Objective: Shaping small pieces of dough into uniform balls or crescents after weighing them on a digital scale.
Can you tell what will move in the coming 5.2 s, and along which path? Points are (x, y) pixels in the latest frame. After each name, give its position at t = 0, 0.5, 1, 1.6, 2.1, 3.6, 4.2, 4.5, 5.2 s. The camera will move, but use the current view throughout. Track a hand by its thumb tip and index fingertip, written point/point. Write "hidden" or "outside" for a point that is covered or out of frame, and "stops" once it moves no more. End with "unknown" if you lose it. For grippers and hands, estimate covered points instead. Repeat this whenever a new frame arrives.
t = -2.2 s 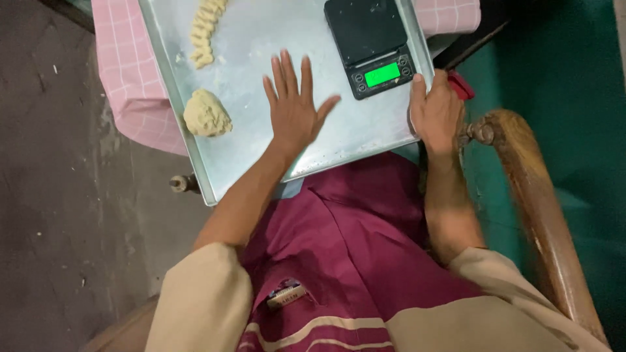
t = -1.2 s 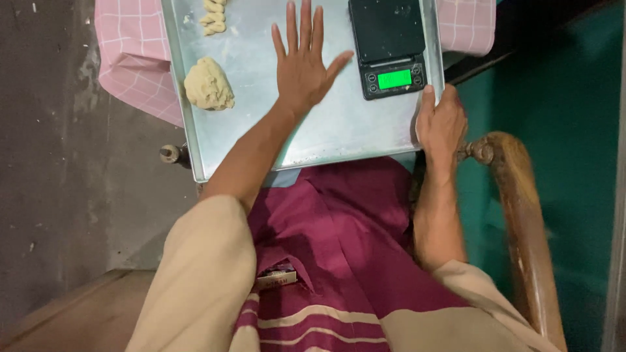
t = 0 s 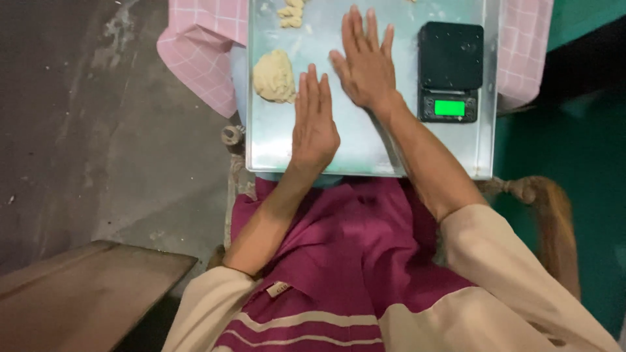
small pale yellow dough piece: hidden hidden (348, 51) (353, 63) (358, 72) (353, 67) hidden hidden (360, 57)
left hand: (317, 117)/(324, 73) (325, 114)/(322, 71) (321, 119)/(325, 76) (365, 64)/(360, 28) (354, 105)/(346, 71) (349, 93)/(344, 66) (360, 53)/(360, 20) (359, 66)/(357, 38) (359, 81)/(354, 52)
right hand: (332, 52)/(346, 14) (328, 69)/(346, 30) outside (359, 53)/(366, 24) (362, 102)/(370, 70) (360, 89)/(362, 65) (363, 55)/(360, 22) (364, 67)/(363, 36) (364, 78)/(366, 52)

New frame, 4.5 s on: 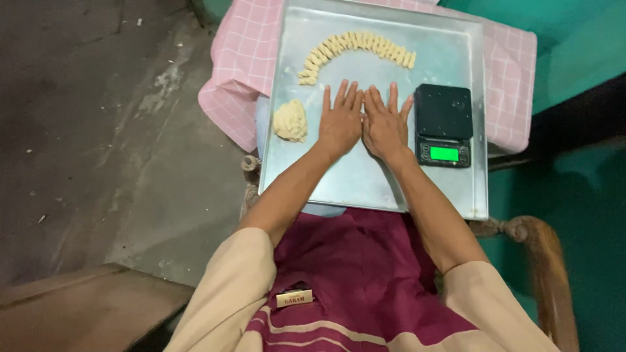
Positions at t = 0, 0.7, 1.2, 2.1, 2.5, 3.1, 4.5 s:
small pale yellow dough piece: hidden (363, 105) (368, 101) (370, 103) (370, 112) (362, 123) hidden
left hand: (362, 113)/(361, 91) (362, 124)/(358, 102) (346, 99)/(355, 104) (370, 124)/(365, 95) (360, 142)/(359, 112) (354, 145)/(351, 117) (364, 130)/(366, 104)
right hand: (367, 114)/(366, 90) (366, 122)/(368, 102) (376, 103)/(378, 100) (373, 122)/(375, 97) (378, 133)/(382, 109) (364, 144)/(370, 121) (366, 129)/(371, 102)

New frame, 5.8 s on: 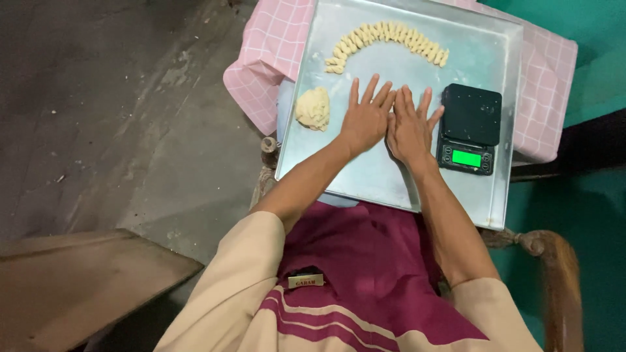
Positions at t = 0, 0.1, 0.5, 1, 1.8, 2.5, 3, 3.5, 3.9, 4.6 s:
left hand: (390, 114)/(395, 92) (387, 120)/(392, 99) (384, 131)/(385, 103) (384, 112)/(381, 84) (376, 127)/(378, 103) (368, 94)/(373, 94) (377, 129)/(380, 103) (383, 115)/(379, 86) (373, 135)/(371, 104) (386, 119)/(382, 91)
right hand: (392, 116)/(399, 90) (389, 122)/(398, 98) (387, 133)/(397, 108) (393, 118)/(403, 94) (377, 126)/(387, 105) (401, 99)/(402, 97) (384, 129)/(393, 105) (389, 110)/(400, 90) (385, 135)/(401, 110) (383, 112)/(394, 91)

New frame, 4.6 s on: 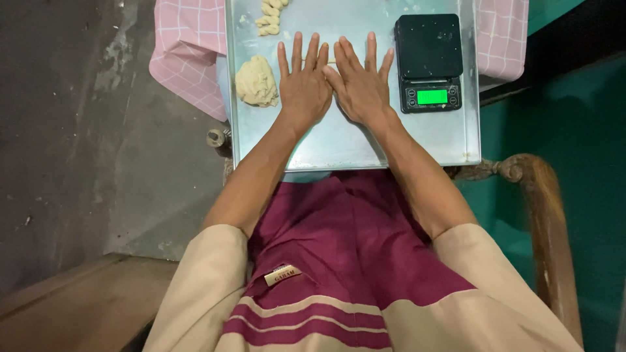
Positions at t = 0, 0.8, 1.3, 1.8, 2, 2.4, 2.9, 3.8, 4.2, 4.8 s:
small pale yellow dough piece: (331, 63) (330, 65) (330, 69) (330, 66) (332, 65) (332, 64) (333, 61) (339, 82) (343, 81) (344, 75)
left hand: (337, 75)/(325, 43) (301, 62)/(308, 67) (331, 85)/(326, 54) (330, 87)/(319, 55) (306, 62)/(309, 67) (334, 69)/(333, 43) (334, 78)/(326, 45) (315, 88)/(316, 68) (331, 80)/(328, 73) (342, 85)/(347, 75)
right hand: (329, 69)/(337, 41) (346, 70)/(343, 54) (333, 86)/(335, 56) (339, 83)/(343, 55) (344, 65)/(349, 73) (338, 70)/(335, 46) (336, 76)/(342, 46) (353, 108)/(359, 84) (362, 72)/(359, 75) (352, 77)/(352, 74)

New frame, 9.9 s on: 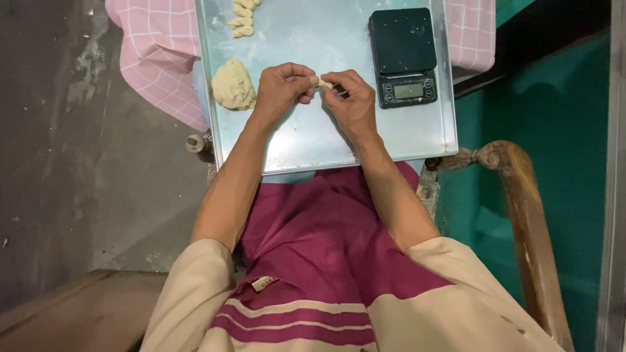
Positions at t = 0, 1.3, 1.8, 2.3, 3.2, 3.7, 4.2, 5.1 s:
small pale yellow dough piece: (324, 84) (323, 83) (319, 86) (324, 97) (400, 37) (408, 35) stops
left hand: (318, 78)/(314, 79) (315, 78)/(312, 75) (314, 83)/(312, 78) (306, 95)/(316, 92) (312, 80)/(312, 82) (311, 79)/(310, 82) (312, 81)/(310, 81) (312, 83)/(311, 87)
right hand: (323, 87)/(322, 79) (323, 89)/(322, 77) (324, 92)/(323, 83) (325, 101)/(321, 90) (405, 38)/(410, 26) (449, 29)/(450, 25) (428, 52)/(438, 37) (429, 96)/(448, 68)

